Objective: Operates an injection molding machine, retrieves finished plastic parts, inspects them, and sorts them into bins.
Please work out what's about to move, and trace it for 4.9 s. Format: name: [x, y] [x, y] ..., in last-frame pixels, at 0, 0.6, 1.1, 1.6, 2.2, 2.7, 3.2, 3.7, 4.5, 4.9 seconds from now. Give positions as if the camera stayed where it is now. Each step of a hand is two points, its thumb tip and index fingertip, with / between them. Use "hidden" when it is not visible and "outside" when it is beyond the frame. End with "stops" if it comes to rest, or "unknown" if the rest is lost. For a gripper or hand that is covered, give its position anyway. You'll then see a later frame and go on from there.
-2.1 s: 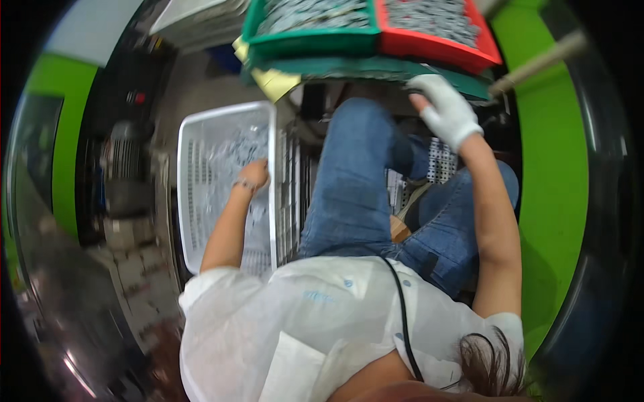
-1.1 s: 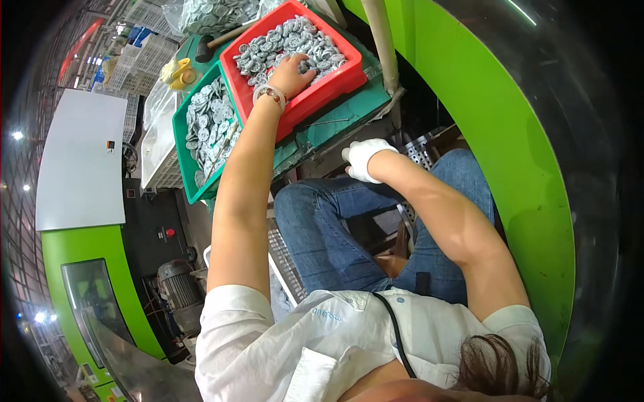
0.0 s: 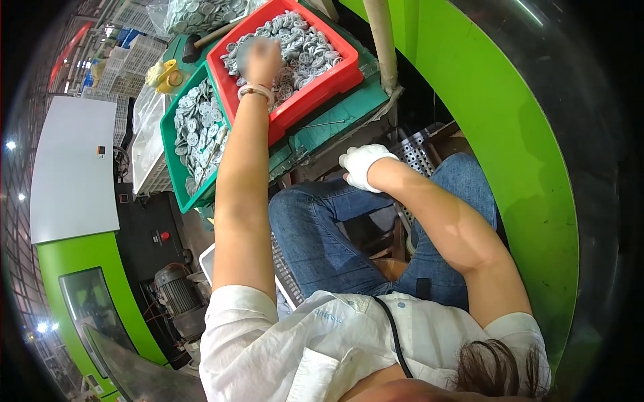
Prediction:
handful of small grey plastic wheels: [258, 52] [247, 50] [250, 48] [249, 49] [257, 51] [265, 54] [264, 58] [296, 52] hidden hidden
left hand: [277, 43]/[273, 42] [233, 44]/[249, 36] [239, 41]/[249, 31] [234, 43]/[251, 29] [250, 49]/[256, 31] [257, 43]/[262, 36] [251, 44]/[263, 45] [304, 51]/[297, 48] [287, 62]/[281, 60] [296, 49]/[287, 48]
right hand: [349, 175]/[350, 167] [349, 177]/[351, 166] [351, 177]/[352, 165] [351, 177]/[352, 166] [351, 177]/[354, 168] [351, 177]/[354, 166] [352, 176]/[354, 165] [353, 169]/[354, 158] [503, 319]/[509, 313] unknown

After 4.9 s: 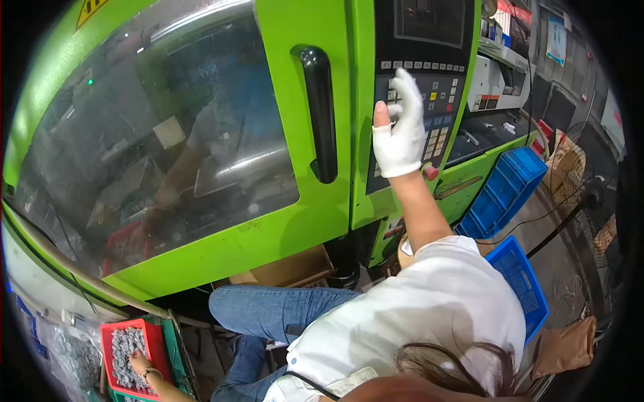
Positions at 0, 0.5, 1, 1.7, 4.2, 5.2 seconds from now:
green sliding machine door with window and black handle: [181, 136] [181, 136] [181, 136] [194, 127] [194, 188] [98, 266]
right hand: [380, 106]/[395, 82] [377, 102]/[379, 82] [310, 103]/[297, 93] [331, 132]/[327, 155] [309, 111]/[319, 128] [90, 238]/[92, 243]

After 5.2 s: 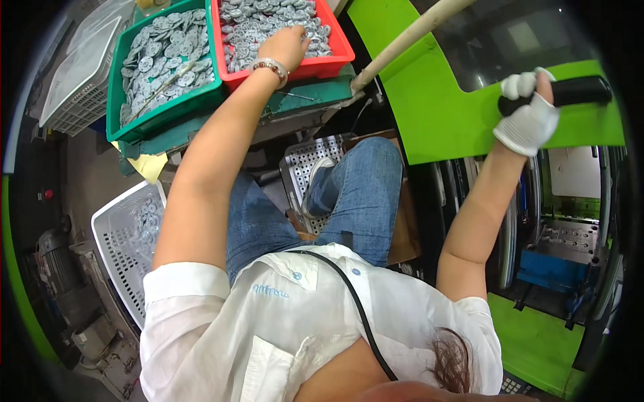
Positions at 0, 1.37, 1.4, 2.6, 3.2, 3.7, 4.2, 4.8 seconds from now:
green sliding machine door with window and black handle: [493, 55] [585, 77] stops
handful of small grey plastic wheels: hidden [446, 188] [446, 188] [433, 208] [430, 187] [374, 133] [375, 136] [380, 137]
small grey plastic wheel: hidden [463, 176] [462, 177] [460, 204] [504, 184] [570, 166] [580, 137] [578, 130]
left hand: [311, 41]/[302, 36] [465, 155]/[465, 161] [465, 156]/[464, 160] [455, 188]/[445, 205] [450, 162]/[445, 168] [388, 109]/[387, 112] [390, 106]/[387, 108] [394, 109]/[392, 112]
right hand: [540, 75]/[534, 75] [457, 182]/[465, 168] [457, 182]/[465, 168] [470, 213]/[467, 189] [505, 193]/[510, 176] [571, 166]/[574, 167] [579, 137]/[583, 138] [577, 129]/[582, 129]

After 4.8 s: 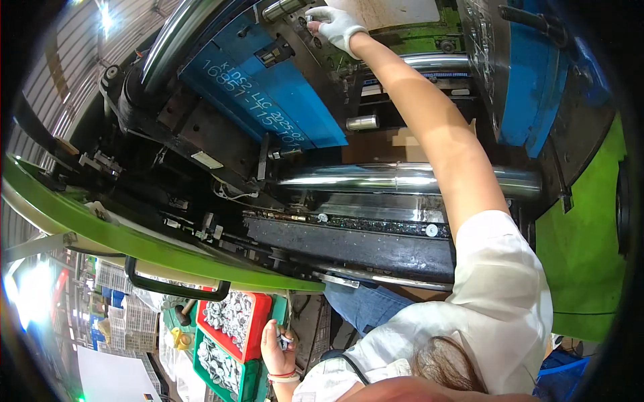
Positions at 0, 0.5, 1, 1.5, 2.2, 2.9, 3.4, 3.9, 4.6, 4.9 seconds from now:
handful of small grey plastic wheels: [284, 341] [288, 335] [316, 313] [282, 259] [310, 267] hidden hidden hidden [309, 320] [311, 319]
small grey plastic wheel: hidden hidden hidden [294, 239] [296, 228] [327, 43] [324, 41] [323, 40] stops
left hand: [269, 326]/[274, 323] [274, 321]/[279, 318] [309, 299]/[315, 286] [289, 243]/[288, 234] [286, 241]/[307, 233] [303, 314]/[303, 301] [297, 312]/[299, 303] [300, 309]/[302, 301] [306, 307]/[308, 301] [309, 306]/[311, 299]
right hand: [308, 25]/[304, 16] [307, 19]/[303, 13] [326, 40]/[321, 14] [307, 252]/[290, 229] [304, 244]/[287, 217] [328, 46]/[325, 36] [322, 46]/[322, 37] stops

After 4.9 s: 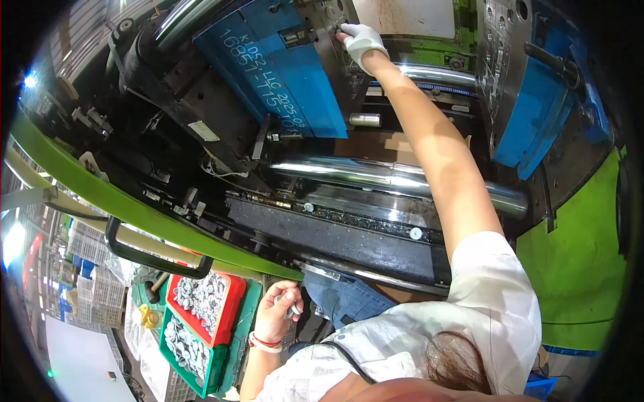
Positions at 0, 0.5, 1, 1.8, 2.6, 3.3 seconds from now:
handful of small grey plastic wheels: [291, 307] [303, 300] [296, 266] [287, 264] [284, 314] [282, 308]
small grey plastic wheel: hidden hidden hidden [279, 227] [355, 55] [351, 56]
left hand: [290, 292]/[292, 286] [291, 280]/[305, 271] [255, 242]/[286, 226] [269, 235]/[288, 232] [275, 292]/[283, 289] [276, 287]/[283, 286]
right hand: [338, 36]/[343, 27] [338, 61]/[337, 47] [295, 260]/[289, 248] [287, 230]/[287, 220] [355, 59]/[355, 49] [348, 61]/[349, 52]

